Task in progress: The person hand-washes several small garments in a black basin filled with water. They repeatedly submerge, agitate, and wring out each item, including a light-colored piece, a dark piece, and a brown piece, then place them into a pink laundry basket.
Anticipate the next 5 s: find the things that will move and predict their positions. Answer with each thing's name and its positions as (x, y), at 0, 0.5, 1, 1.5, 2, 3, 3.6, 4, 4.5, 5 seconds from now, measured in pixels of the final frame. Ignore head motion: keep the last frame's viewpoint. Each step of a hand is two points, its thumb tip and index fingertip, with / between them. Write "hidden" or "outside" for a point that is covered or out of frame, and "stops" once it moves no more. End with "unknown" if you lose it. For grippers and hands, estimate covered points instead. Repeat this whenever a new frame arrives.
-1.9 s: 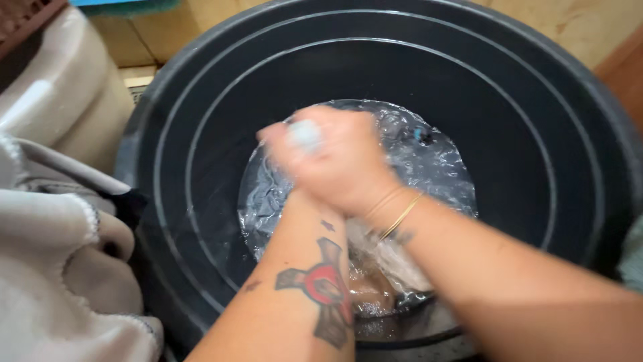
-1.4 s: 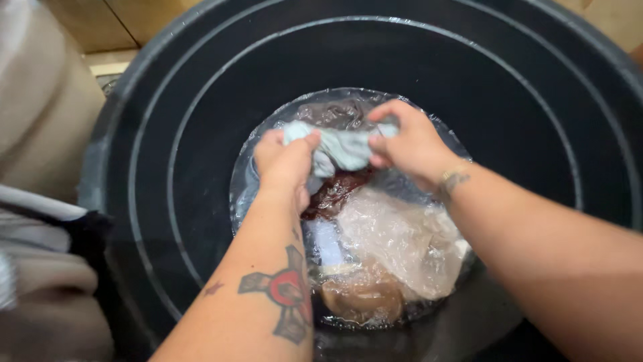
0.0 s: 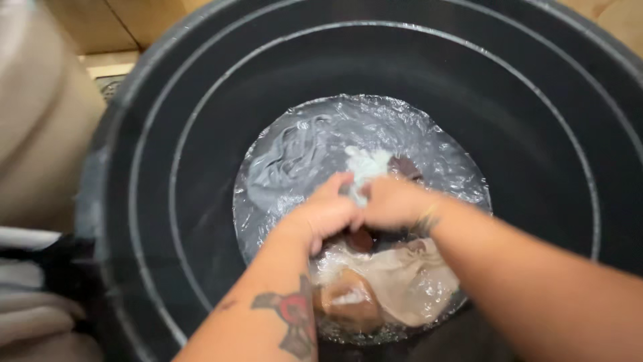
pale blue-green small garment: (364, 169) (374, 43) (368, 166) (364, 231) (378, 103) (344, 122) (331, 137) (349, 126) hidden hidden
left hand: (358, 224)/(360, 180) (337, 88)/(355, 85) (326, 86)/(341, 91) (351, 272)/(329, 244) (384, 137)/(340, 118) (272, 68)/(295, 90) (186, 100)/(303, 73) (206, 125)/(271, 108) (233, 162)/(263, 143) (295, 163)/(317, 165)
right hand: (352, 227)/(361, 206) (381, 17)/outside (327, 75)/(347, 94) (390, 258)/(383, 253) (402, 37)/(398, 54) (375, 87)/(343, 121) (341, 94)/(313, 108) (358, 118)/(349, 122) outside (384, 142)/(381, 146)

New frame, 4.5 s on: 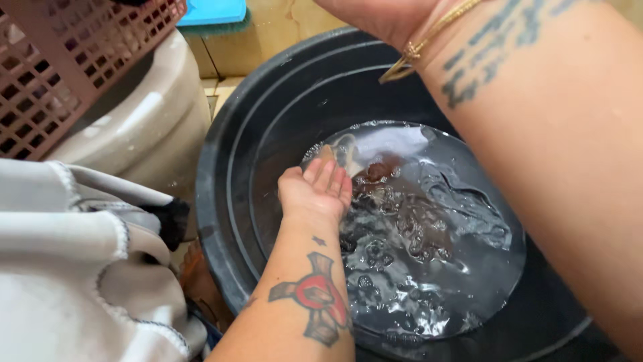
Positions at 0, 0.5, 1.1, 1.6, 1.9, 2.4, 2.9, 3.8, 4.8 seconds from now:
black sock with blue mark: hidden hidden hidden (481, 168) (468, 190) (451, 220) (437, 243) (408, 246) (400, 158)
left hand: (297, 169)/(321, 157) (346, 174)/(363, 179) (410, 323)/(393, 313) (473, 133)/(469, 150) (344, 134)/(368, 142) (379, 123)/(396, 138) (414, 246)/(407, 231) (380, 234)/(374, 242) (386, 138)/(401, 144)
right hand: outside/(353, 8) (425, 162)/(421, 167) (418, 284)/(418, 282) (478, 149)/(450, 167) (339, 137)/(359, 140) (373, 137)/(378, 160) (455, 244)/(451, 232) (437, 240)/(443, 251) (390, 148)/(389, 166)

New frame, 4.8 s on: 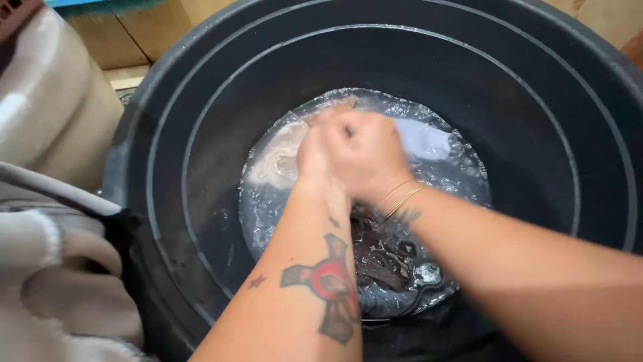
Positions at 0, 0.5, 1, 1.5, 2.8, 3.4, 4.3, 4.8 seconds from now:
black sock with blue mark: (348, 132) (326, 141) (305, 150) (334, 146) (297, 170) (376, 188) (393, 227) (383, 197)
left hand: (333, 111)/(349, 116) (356, 251)/(346, 241) (320, 130)/(334, 133) (329, 117)/(345, 115) (329, 139)/(345, 137) (356, 176)/(337, 166) (357, 218)/(356, 221) (341, 144)/(357, 138)
right hand: (333, 122)/(337, 141) (398, 241)/(400, 241) (290, 165)/(301, 166) (317, 140)/(322, 158) (286, 178)/(291, 177) (390, 171)/(393, 164) (420, 219)/(428, 209) (228, 194)/(264, 196)

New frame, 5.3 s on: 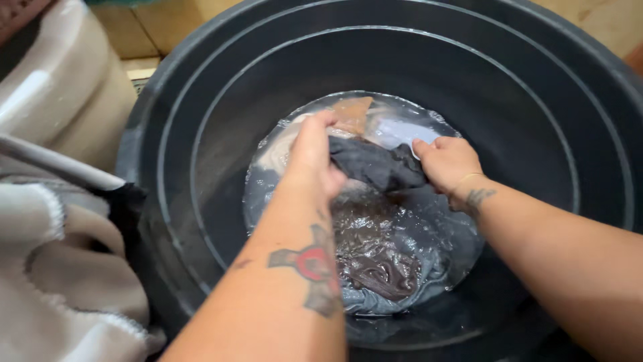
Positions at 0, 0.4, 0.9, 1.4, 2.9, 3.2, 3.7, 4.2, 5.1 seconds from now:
black sock with blue mark: (376, 164) (366, 214) (388, 173) hidden (328, 140) (371, 148) (347, 163) (347, 143) (347, 94)
left hand: (333, 119)/(339, 125) (363, 255)/(359, 221) (388, 196)/(379, 198) (315, 148)/(341, 142) (322, 137)/(344, 141) (352, 113)/(364, 108) (322, 136)/(335, 146) (359, 222)/(355, 221) (335, 82)/(354, 96)
right hand: (416, 144)/(424, 160) (404, 245)/(388, 230) (390, 142)/(386, 149) (279, 182)/(285, 187) (317, 151)/(314, 155) (342, 88)/(352, 118) (361, 125)/(370, 140) (376, 212)/(378, 207) (317, 66)/(324, 101)

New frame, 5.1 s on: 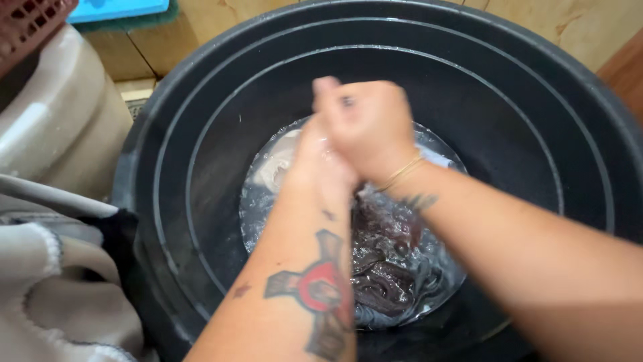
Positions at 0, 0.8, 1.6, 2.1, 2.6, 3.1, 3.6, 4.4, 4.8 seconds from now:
black sock with blue mark: (347, 102) (381, 140) hidden hidden (332, 152) (342, 170) (344, 122) (323, 106) (381, 152)
lavender-white sock: (435, 158) (435, 158) (435, 158) (435, 158) (435, 158) (435, 158) (435, 158) (435, 158) (419, 176)
left hand: (335, 90)/(354, 103) (356, 97)/(376, 100) (335, 91)/(348, 104) (327, 92)/(341, 115) (316, 125)/(328, 126) (341, 141)/(340, 132) (297, 79)/(323, 89) (304, 84)/(330, 98) (331, 124)/(336, 133)
right hand: (317, 76)/(325, 109) (371, 74)/(365, 97) (277, 111)/(293, 125) (315, 109)/(323, 137) (446, 142)/(432, 157) (392, 82)/(367, 102) (352, 89)/(358, 101) (301, 94)/(314, 116) (416, 132)/(419, 139)

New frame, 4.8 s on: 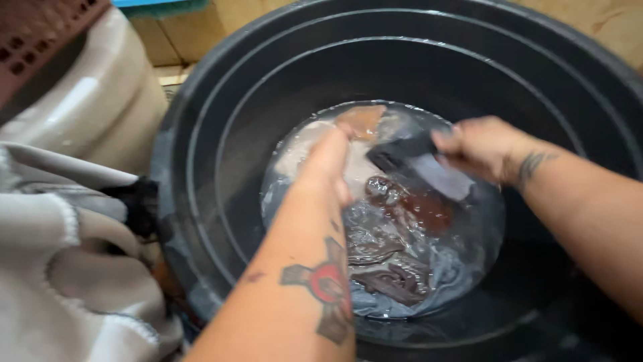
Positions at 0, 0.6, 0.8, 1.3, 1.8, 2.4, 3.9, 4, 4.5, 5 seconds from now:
black sock with blue mark: (402, 152) (416, 201) (378, 170) (415, 116) (388, 146) (398, 255) (364, 116) (377, 138) (391, 177) (398, 193)
lavender-white sock: (442, 177) (434, 183) (432, 176) (424, 143) (402, 165) hidden hidden (390, 160) (392, 193) hidden
left hand: (355, 121)/(358, 131) (350, 153)/(340, 168) (327, 119)/(342, 144) (402, 97)/(400, 102) (373, 123)/(382, 127) (387, 274)/(381, 251) (363, 107)/(379, 112) (377, 103)/(386, 110) (358, 169)/(339, 153) (405, 217)/(394, 179)
right hand: (440, 132)/(442, 139) (423, 211)/(434, 212) (355, 126)/(354, 140) (397, 79)/(405, 100) (396, 121)/(411, 143) (427, 275)/(415, 271) (343, 101)/(345, 118) (386, 90)/(390, 109) (420, 189)/(429, 184) (400, 200)/(403, 208)

